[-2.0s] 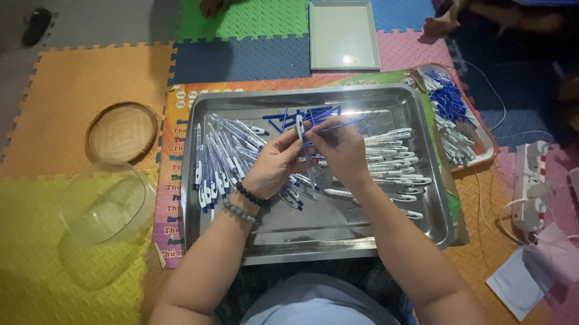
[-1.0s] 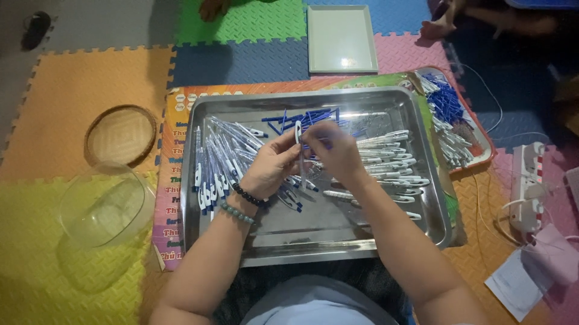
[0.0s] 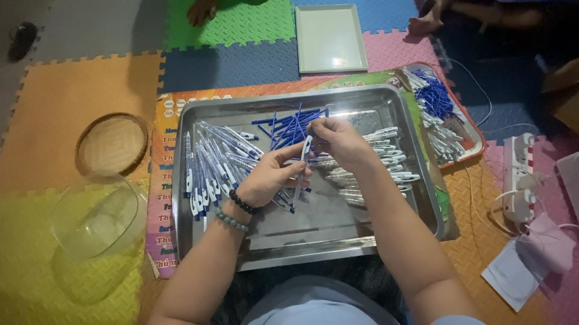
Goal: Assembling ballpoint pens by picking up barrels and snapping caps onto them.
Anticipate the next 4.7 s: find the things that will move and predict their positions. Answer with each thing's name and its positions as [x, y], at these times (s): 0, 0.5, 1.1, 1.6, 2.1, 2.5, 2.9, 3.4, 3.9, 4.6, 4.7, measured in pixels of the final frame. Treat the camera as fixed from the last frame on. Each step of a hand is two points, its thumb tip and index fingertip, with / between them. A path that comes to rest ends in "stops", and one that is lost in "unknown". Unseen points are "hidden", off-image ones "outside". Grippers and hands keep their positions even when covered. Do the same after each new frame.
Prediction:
clear pen with white clip: [302, 164] [302, 171] [280, 154] [278, 157] [274, 156] [302, 159] [347, 186] hidden hidden hidden hidden
clear pen with white clip: hidden hidden hidden hidden hidden hidden hidden hidden [278, 170] [275, 152] [286, 153]
thin blue pen refill: hidden hidden [339, 136] [344, 125] [349, 114] [352, 107] [386, 96] [362, 102] [353, 103] [345, 107] [336, 114]
left hand: [304, 164]/[307, 141] [304, 166]/[308, 144] [282, 142]/[292, 138] [284, 142]/[293, 137] [282, 142]/[292, 139] [301, 164]/[304, 137] [337, 198]/[355, 189] [280, 169]/[285, 168] [280, 171]/[280, 168] [273, 135]/[272, 119] [288, 146]/[283, 123]
right hand: [316, 115]/[314, 124] [336, 109]/[330, 110] [301, 134]/[293, 140] [314, 126]/[304, 129] [317, 125]/[308, 130] [353, 101]/[345, 105] [369, 97]/[361, 101] [356, 102]/[351, 102] [345, 104]/[339, 104] [335, 109]/[330, 108] [316, 121]/[316, 117]

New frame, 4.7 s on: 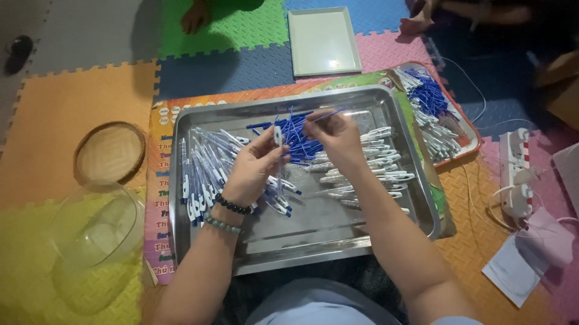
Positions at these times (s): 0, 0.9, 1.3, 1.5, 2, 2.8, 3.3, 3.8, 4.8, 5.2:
clear pen with white clip: [280, 155] [283, 151] [283, 150] [283, 150] [282, 153] [288, 159] [291, 165] [292, 167] [279, 165] [271, 160]
thin blue pen refill: [327, 115] [311, 128] [312, 129] [312, 131] [323, 139] hidden hidden hidden hidden hidden
left hand: [281, 149]/[276, 125] [279, 148]/[282, 129] [280, 147]/[282, 127] [282, 148]/[282, 127] [282, 148]/[281, 131] [289, 155]/[292, 140] [290, 159]/[297, 143] [292, 160]/[297, 144] [282, 152]/[290, 144] [275, 147]/[285, 141]
right hand: [308, 122]/[308, 119] [288, 144]/[294, 139] [286, 146]/[294, 138] [286, 145]/[294, 138] [286, 148]/[285, 145] [300, 120]/[299, 133] [307, 120]/[301, 125] [326, 111]/[321, 110] [311, 123]/[300, 126] [312, 124]/[304, 134]

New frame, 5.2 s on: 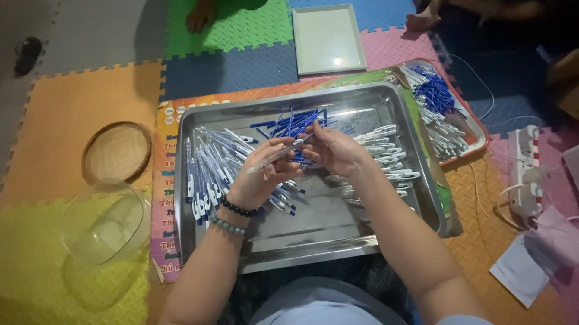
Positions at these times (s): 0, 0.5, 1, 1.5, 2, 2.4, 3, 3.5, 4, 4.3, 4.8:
clear pen with white clip: [276, 156] [326, 181] hidden hidden hidden hidden hidden hidden hidden hidden hidden
clear pen with white clip: hidden hidden hidden hidden [270, 147] [268, 137] [279, 145] [288, 150] stops
thin blue pen refill: hidden [367, 102] [350, 104] [344, 105] [342, 108] [339, 110] [335, 113] [321, 118] [312, 124] stops
left hand: [280, 143]/[290, 137] [320, 190]/[329, 175] [320, 171]/[324, 170] [268, 159]/[272, 158] [271, 139]/[277, 133] [270, 134]/[271, 124] [278, 138]/[278, 127] [285, 145]/[289, 130] stops
right hand: [317, 120]/[310, 130] [375, 91]/[367, 99] [346, 98]/[343, 107] [346, 98]/[338, 108] [334, 109]/[336, 106] [316, 128]/[316, 125] [328, 118]/[336, 117] [338, 101]/[319, 118] [297, 138]/[300, 132] [294, 137]/[298, 132] [291, 140]/[295, 135]

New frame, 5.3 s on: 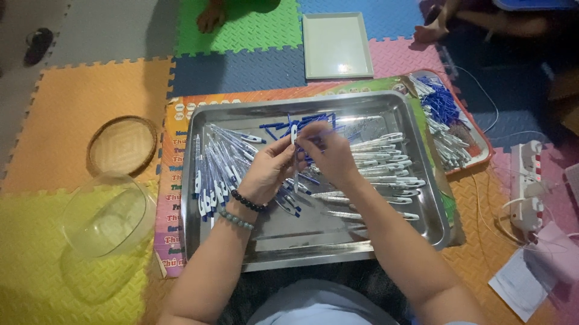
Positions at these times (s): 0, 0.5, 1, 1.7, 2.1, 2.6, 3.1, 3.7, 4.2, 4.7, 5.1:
clear pen with white clip: [295, 153] [298, 155] [304, 163] [292, 165] [290, 159] [277, 150] [270, 150] [338, 179] hidden hidden hidden
thin blue pen refill: [329, 139] hidden hidden hidden hidden [345, 138] [361, 123] [383, 102] [353, 112] [343, 115] [353, 108]
left hand: [292, 149]/[295, 135] [298, 151]/[300, 137] [304, 161]/[309, 146] [293, 150]/[297, 134] [293, 147]/[298, 140] [281, 142]/[288, 144] [276, 140]/[283, 138] [327, 188]/[338, 164] [325, 193]/[330, 186] [291, 199]/[296, 188] [293, 192]/[297, 186]
right hand: [301, 139]/[303, 133] [322, 126]/[313, 126] [317, 125]/[318, 132] [313, 127]/[339, 97] [312, 130]/[293, 134] [321, 125]/[313, 124] [318, 127]/[308, 123] [384, 97]/[382, 97] [349, 110]/[347, 111] [341, 113]/[339, 116] [358, 105]/[347, 114]

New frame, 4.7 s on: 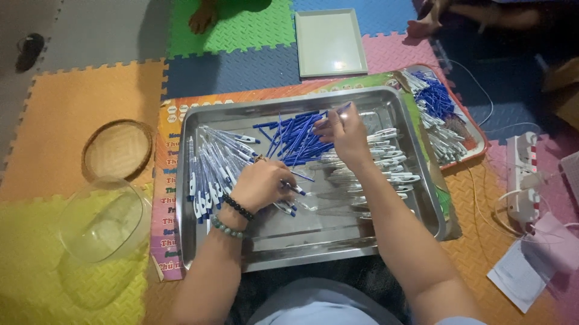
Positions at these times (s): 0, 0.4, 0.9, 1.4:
clear pen with white clip: hidden hidden [272, 168] [277, 145]
thin blue pen refill: [337, 112] [347, 105] hidden hidden
left hand: [288, 197]/[292, 186] [289, 190]/[294, 185] [278, 160]/[281, 158] [278, 140]/[282, 133]
right hand: [335, 109]/[333, 113] [352, 101]/[341, 110] [301, 150]/[307, 140] [336, 120]/[338, 122]

